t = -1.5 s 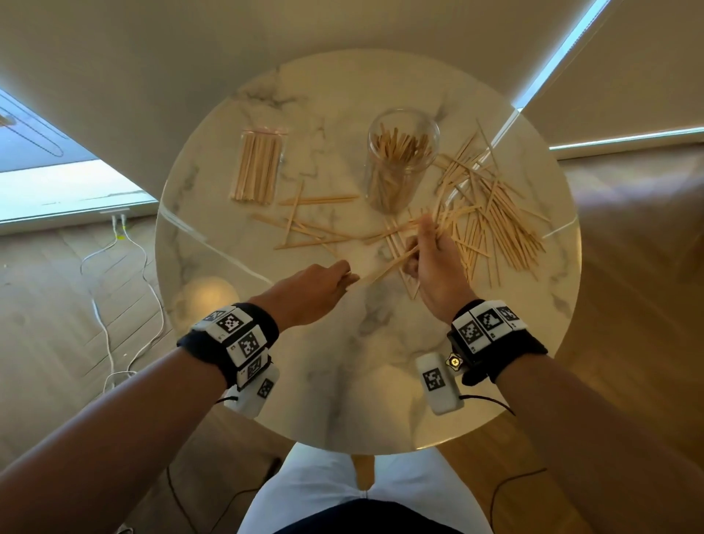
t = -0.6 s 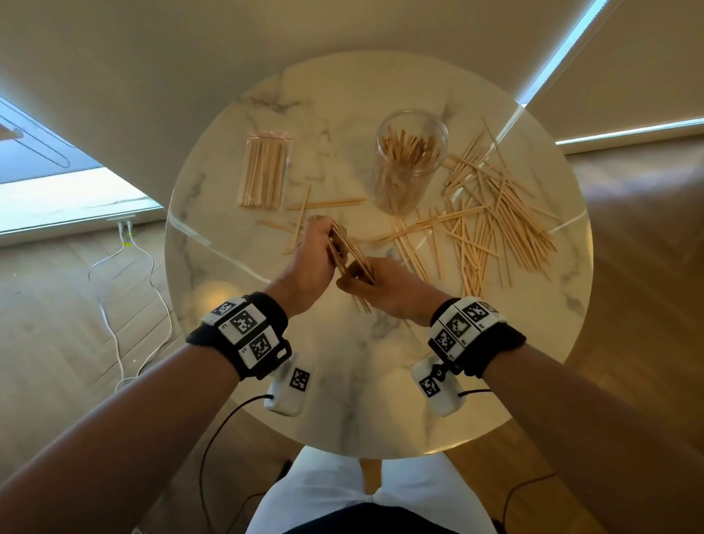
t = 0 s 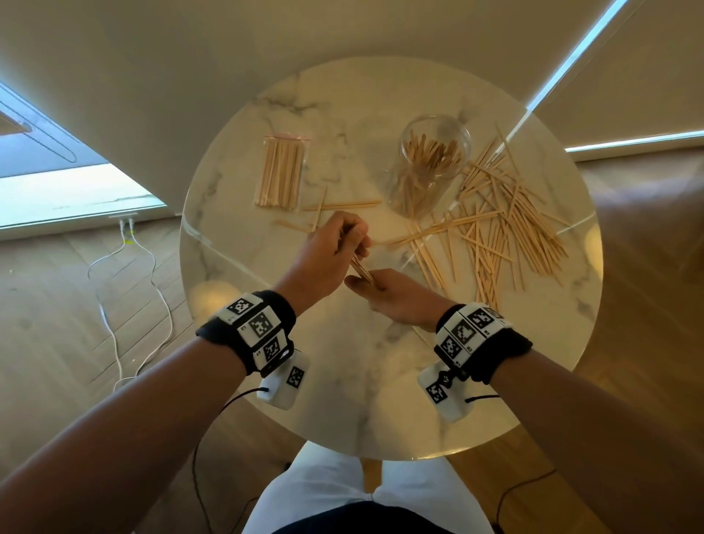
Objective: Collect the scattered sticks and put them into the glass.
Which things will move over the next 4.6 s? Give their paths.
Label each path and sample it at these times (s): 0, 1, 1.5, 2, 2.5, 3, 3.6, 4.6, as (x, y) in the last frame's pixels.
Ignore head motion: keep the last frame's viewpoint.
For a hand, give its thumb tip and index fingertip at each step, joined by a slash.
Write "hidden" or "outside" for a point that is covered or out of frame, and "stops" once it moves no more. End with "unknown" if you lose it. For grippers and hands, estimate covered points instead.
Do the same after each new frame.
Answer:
bundle of wooden sticks: (361, 269) (417, 246) (390, 301) (395, 293) (394, 269) (396, 267) (392, 268) (389, 255)
small bunch of wooden sticks: (318, 218) (318, 218) (318, 218) (318, 218) (335, 217) (345, 214) (334, 237) (329, 194)
left hand: (359, 228)/(364, 233) (317, 239)/(389, 255) (402, 247)/(413, 237) (325, 255)/(344, 228) (346, 245)/(346, 241) (350, 221)/(354, 219) (349, 248)/(351, 245) (332, 190)/(324, 192)
right hand: (345, 278)/(372, 298) (398, 225)/(396, 261) (370, 300)/(378, 314) (374, 302)/(392, 308) (377, 279)/(394, 284) (379, 278)/(397, 281) (376, 278)/(392, 280) (375, 266)/(391, 269)

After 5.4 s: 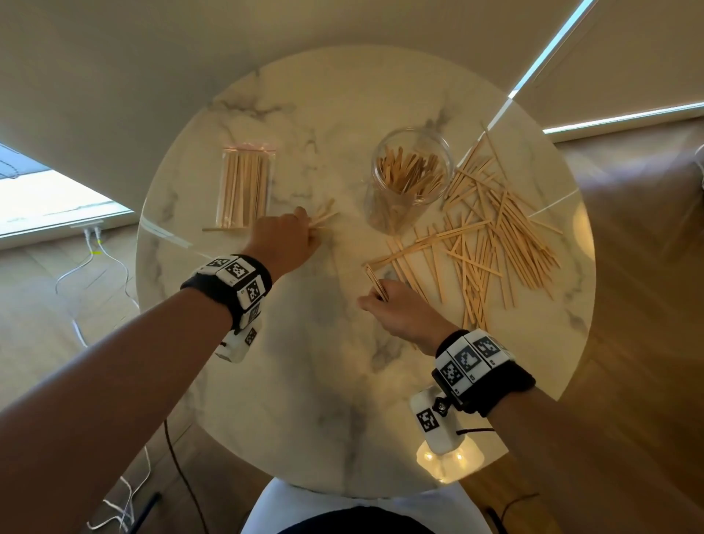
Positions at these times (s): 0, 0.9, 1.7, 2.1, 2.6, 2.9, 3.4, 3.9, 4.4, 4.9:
bundle of wooden sticks: (377, 286) (382, 287) (395, 281) (411, 279) (369, 308) (365, 309) (364, 311) (367, 312) (363, 317) (358, 308)
small bunch of wooden sticks: (299, 224) (300, 226) (362, 307) (338, 320) (319, 296) (324, 306) (324, 295) (330, 295) (340, 301) (342, 293)
left hand: (313, 228)/(296, 227) (316, 228)/(300, 228) (364, 307)/(355, 318) (360, 281)/(361, 301) (319, 256)/(330, 275) (310, 255)/(322, 276) (320, 254)/(329, 276) (333, 258)/(341, 277) (321, 242)/(330, 232) (323, 240)/(336, 239)
right hand: (358, 298)/(376, 305) (365, 297)/(384, 305) (373, 264)/(371, 281) (395, 268)/(385, 282) (343, 303)/(354, 329) (343, 310)/(343, 332) (345, 309)/(337, 326) (349, 315)/(348, 335) (337, 324)/(360, 343) (340, 317)/(357, 339)

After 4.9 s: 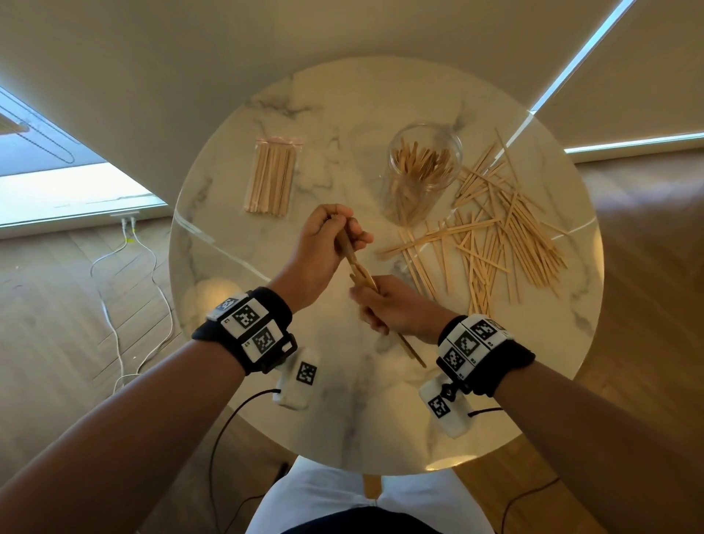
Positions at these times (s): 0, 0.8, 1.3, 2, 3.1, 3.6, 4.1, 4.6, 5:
bundle of wooden sticks: (366, 282) (393, 291) (403, 273) (399, 312) (385, 299) (419, 278) (456, 247) (451, 115) (420, 161)
left hand: (339, 219)/(351, 218) (362, 230)/(376, 221) (322, 268)/(391, 272) (381, 254)/(404, 240) (354, 254)/(370, 235) (417, 263)/(421, 247) (464, 213)/(466, 200) (428, 193)/(392, 133) (423, 191)/(393, 136)
right hand: (350, 290)/(364, 310) (364, 267)/(380, 281) (387, 239)/(401, 275) (375, 304)/(393, 321) (358, 290)/(373, 309) (388, 286)/(411, 294) (450, 249)/(453, 251) (452, 108)/(446, 104) (423, 159)/(421, 144)

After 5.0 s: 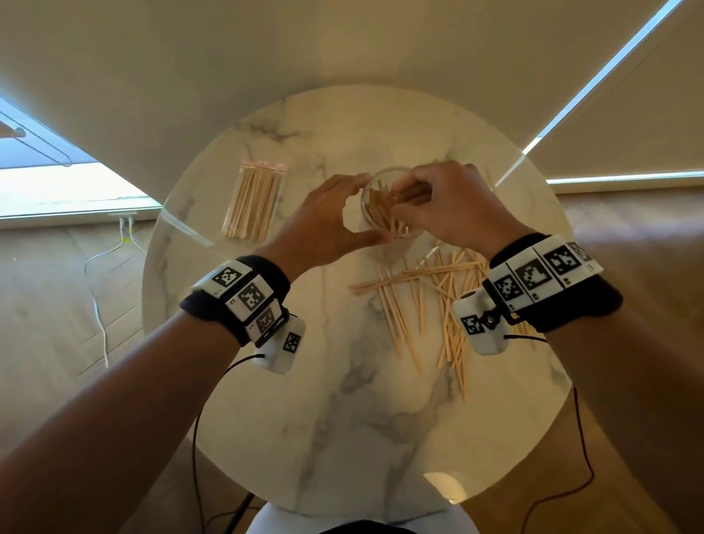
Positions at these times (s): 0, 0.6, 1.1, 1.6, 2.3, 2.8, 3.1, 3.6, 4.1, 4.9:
thick bundle of wooden sticks: (462, 288) (462, 288) (462, 288) (462, 288) (462, 288) (462, 288) (462, 288) (535, 285) (539, 286) (536, 278)
left hand: (391, 241)/(368, 179) (392, 241)/(370, 174) (395, 238)/(373, 179) (395, 239)/(374, 182) (396, 242)/(376, 183) (380, 250)/(343, 182) (364, 290)/(356, 267) (424, 311)/(392, 276) (467, 307)/(424, 277) (434, 288)/(417, 278)
right hand: (392, 208)/(393, 191) (387, 218)/(395, 201) (399, 201)/(390, 197) (398, 196)/(388, 202) (405, 199)/(390, 207) (408, 200)/(400, 196) (456, 296)/(451, 293) (487, 292)/(523, 269) (485, 288)/(499, 278) (486, 269)/(491, 262)

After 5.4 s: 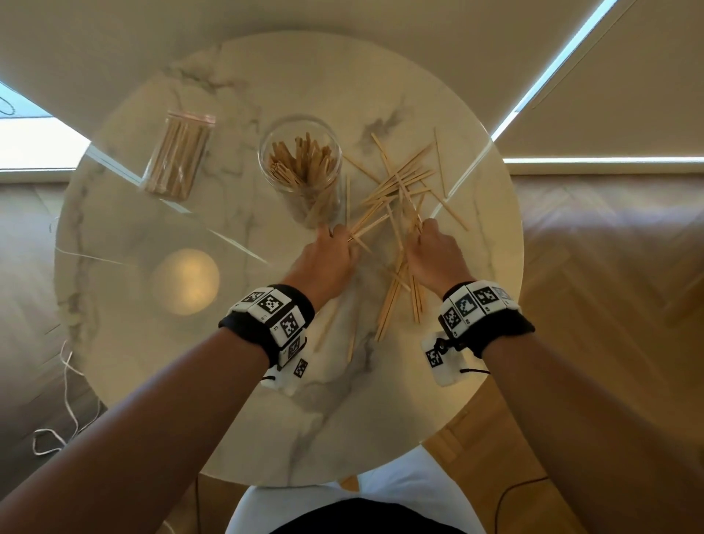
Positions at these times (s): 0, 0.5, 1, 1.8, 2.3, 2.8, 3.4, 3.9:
thick bundle of wooden sticks: (411, 229) (399, 221) (379, 215) (389, 201) (401, 204) (424, 200) (381, 210) (344, 230)
left hand: (355, 241)/(345, 243) (347, 241)/(338, 248) (362, 247)/(356, 256) (357, 253)/(364, 252) (369, 260)/(362, 268) (315, 249)/(304, 269) (363, 257)/(343, 262) (341, 238)/(346, 252)
right hand: (412, 230)/(416, 244) (396, 211)/(399, 237) (369, 198)/(369, 219) (403, 168)/(390, 191) (406, 172)/(394, 193) (442, 168)/(427, 189) (407, 179)/(392, 200) (342, 213)/(345, 232)

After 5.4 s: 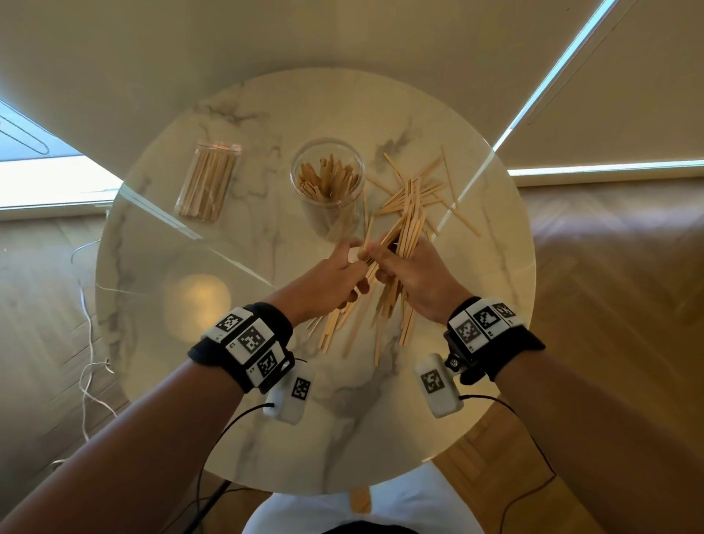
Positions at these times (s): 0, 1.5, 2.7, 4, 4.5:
thick bundle of wooden sticks: (403, 244) (398, 246) (410, 238) (333, 315) (336, 290)
left hand: (367, 263)/(367, 241) (370, 291)/(362, 303) (351, 260)/(352, 253) (333, 225)/(365, 228) (254, 224)/(302, 206)
right hand: (368, 245)/(370, 254) (378, 230)/(378, 246) (406, 215)/(398, 226) (294, 313)/(311, 318) (302, 253)/(319, 264)

